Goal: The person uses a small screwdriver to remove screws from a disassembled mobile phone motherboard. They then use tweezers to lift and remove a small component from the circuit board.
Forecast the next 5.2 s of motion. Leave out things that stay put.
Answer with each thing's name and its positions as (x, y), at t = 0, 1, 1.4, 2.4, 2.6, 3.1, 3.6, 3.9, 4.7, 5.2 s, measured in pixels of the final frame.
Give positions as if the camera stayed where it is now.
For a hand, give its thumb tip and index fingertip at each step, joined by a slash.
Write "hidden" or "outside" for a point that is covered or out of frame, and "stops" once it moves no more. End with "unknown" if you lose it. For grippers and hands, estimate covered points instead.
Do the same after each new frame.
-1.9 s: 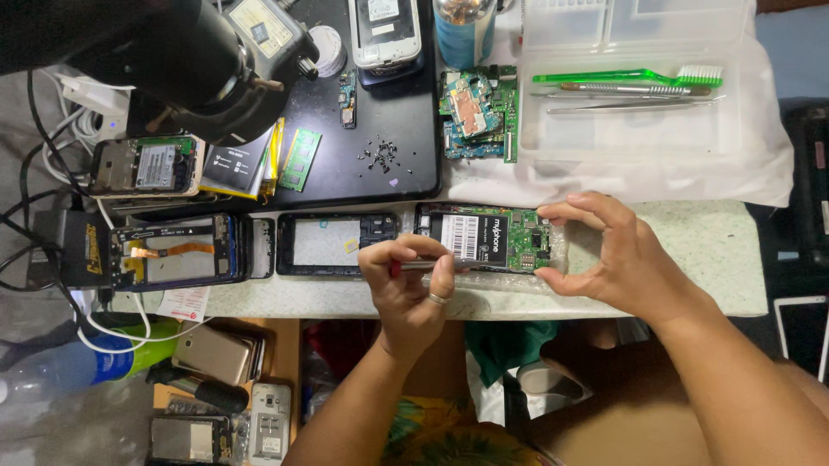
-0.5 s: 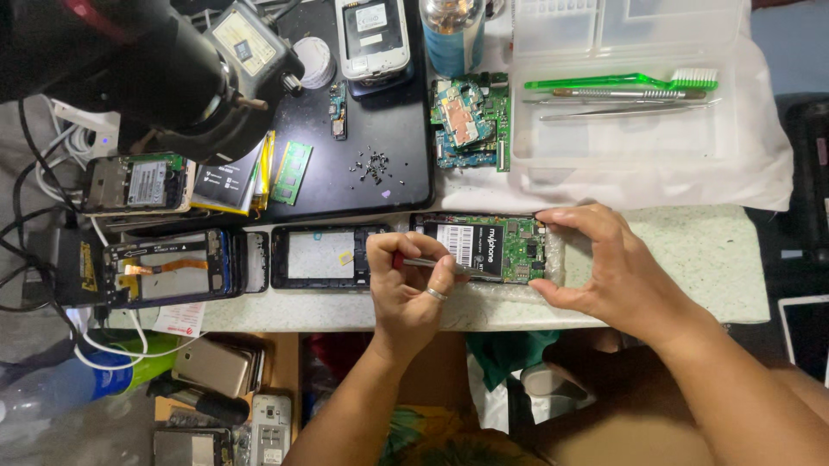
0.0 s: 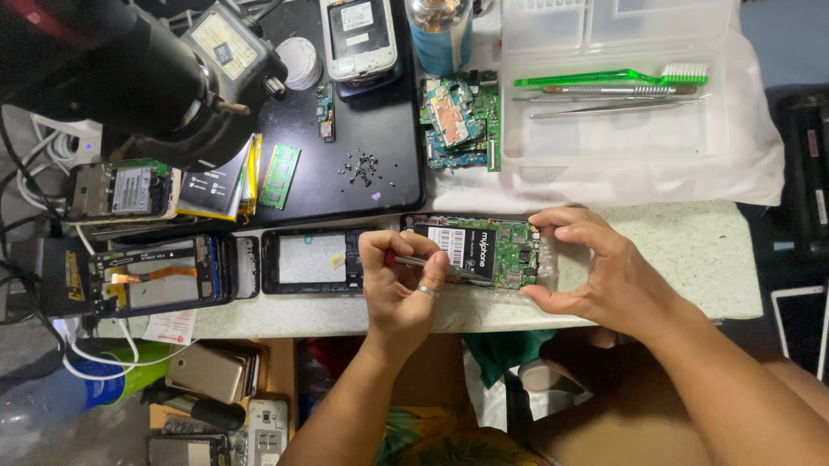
small red-capped screwdriver: (438, 267) (436, 266) (437, 266) (435, 267) (408, 257) (586, 137) (613, 130) (613, 130) (593, 131) (499, 193)
left hand: (444, 257)/(408, 250) (443, 258)/(407, 251) (443, 255)/(407, 250) (441, 258)/(406, 253) (415, 253)/(379, 250) (555, 143)/(568, 139) (587, 79)/(587, 82) (599, 74)/(597, 77) (565, 121)/(566, 110) (508, 194)/(481, 133)
right hand: (528, 294)/(554, 230) (529, 293)/(550, 230) (529, 289)/(556, 211) (527, 288)/(537, 218) (528, 288)/(536, 220) (528, 284)/(562, 214) (528, 284)/(565, 214) (527, 282)/(563, 212) (529, 281)/(555, 212) (525, 287)/(553, 208)

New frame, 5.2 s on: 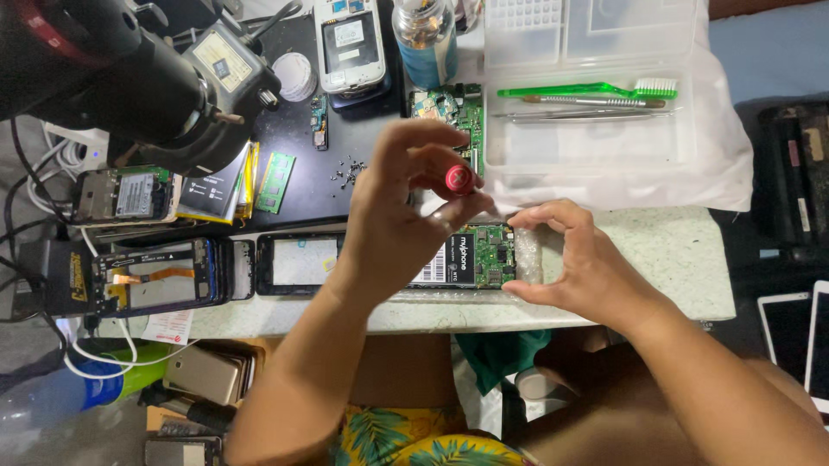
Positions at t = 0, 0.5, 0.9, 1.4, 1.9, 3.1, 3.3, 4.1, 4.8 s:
opened myphone handset with green motherboard: (453, 256) (451, 258) (450, 258) (450, 257) (454, 254) (454, 252) (456, 250) (470, 234) (481, 207)
small red-capped screwdriver: (474, 197) (500, 212) (501, 211) (509, 208) (498, 200) (498, 204) (476, 198) (425, 189) (372, 183)
left hand: (486, 199)/(459, 143) (492, 213)/(492, 190) (497, 213)/(495, 191) (506, 212)/(512, 188) (501, 214)/(484, 177) (500, 218)/(482, 180) (485, 208)/(449, 172) (444, 192)/(382, 170) (396, 190)/(324, 167)
right hand: (509, 288)/(534, 213) (507, 288)/(532, 215) (507, 289)/(532, 216) (505, 289)/(532, 214) (509, 287)/(537, 211) (510, 288)/(534, 212) (512, 286)/(533, 214) (533, 265)/(582, 186) (550, 170)/(579, 119)

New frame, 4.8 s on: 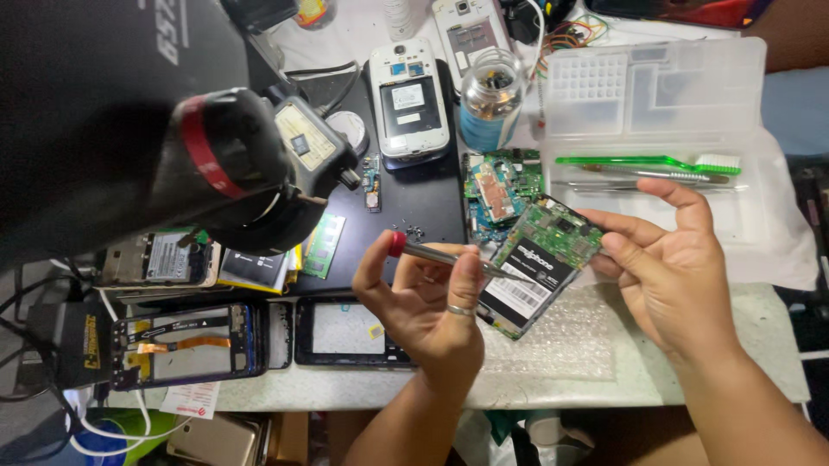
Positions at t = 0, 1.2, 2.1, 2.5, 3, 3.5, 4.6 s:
opened myphone handset with green motherboard: (538, 268) (547, 281) stops
small red-capped screwdriver: (451, 259) (452, 242) (477, 244) (481, 245) (485, 249) (508, 275) (476, 258)
left hand: (470, 262)/(390, 236) (465, 251)/(389, 233) (493, 247)/(441, 259) (497, 247)/(445, 260) (501, 250)/(446, 264) (534, 272)/(479, 281) (493, 255)/(444, 269)

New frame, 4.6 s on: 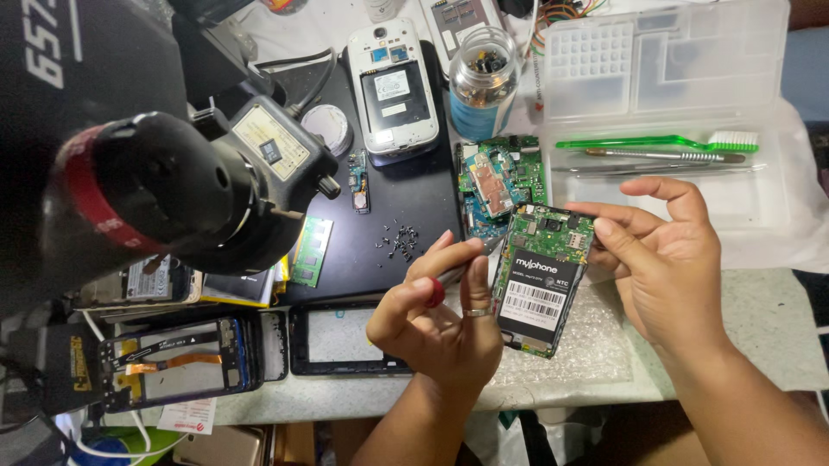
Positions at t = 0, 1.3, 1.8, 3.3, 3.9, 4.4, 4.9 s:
small red-capped screwdriver: (464, 268) (470, 271) (469, 272) (459, 273) (461, 270) (461, 274) (491, 261)
left hand: (482, 263)/(429, 284) (488, 264)/(441, 285) (488, 265)/(441, 286) (478, 264)/(428, 276) (481, 266)/(430, 278) (481, 268)/(428, 278) (507, 263)/(460, 284)

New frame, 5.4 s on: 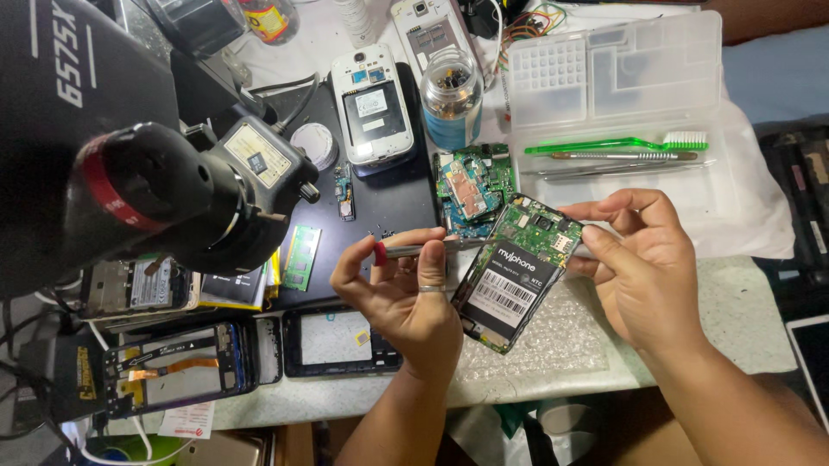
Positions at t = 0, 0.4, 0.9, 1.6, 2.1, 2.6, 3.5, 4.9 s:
opened myphone handset with green motherboard: (516, 273) (518, 292) (498, 325) (495, 323) (492, 326) (480, 323) (479, 321) (474, 316)
small red-capped screwdriver: (430, 247) (436, 248) (531, 230) (569, 214) stops
slim metal pry tool: (609, 160) (609, 160) (609, 160) (640, 158) (637, 145) (483, 411) (503, 397) (515, 393)
left hand: (433, 248)/(374, 240) (430, 250)/(363, 247) (533, 237)/(512, 238) (590, 165)/(586, 167) (601, 178)/(598, 168) (497, 399)/(506, 390) (507, 417)/(513, 398) (529, 409)/(526, 396)
right hand: (592, 228)/(608, 205) (603, 312)/(608, 275) (553, 351)/(552, 290) (553, 354)/(538, 286) (552, 353)/(535, 290) (543, 352)/(526, 290) (543, 352)/(525, 290) (545, 358)/(524, 287)

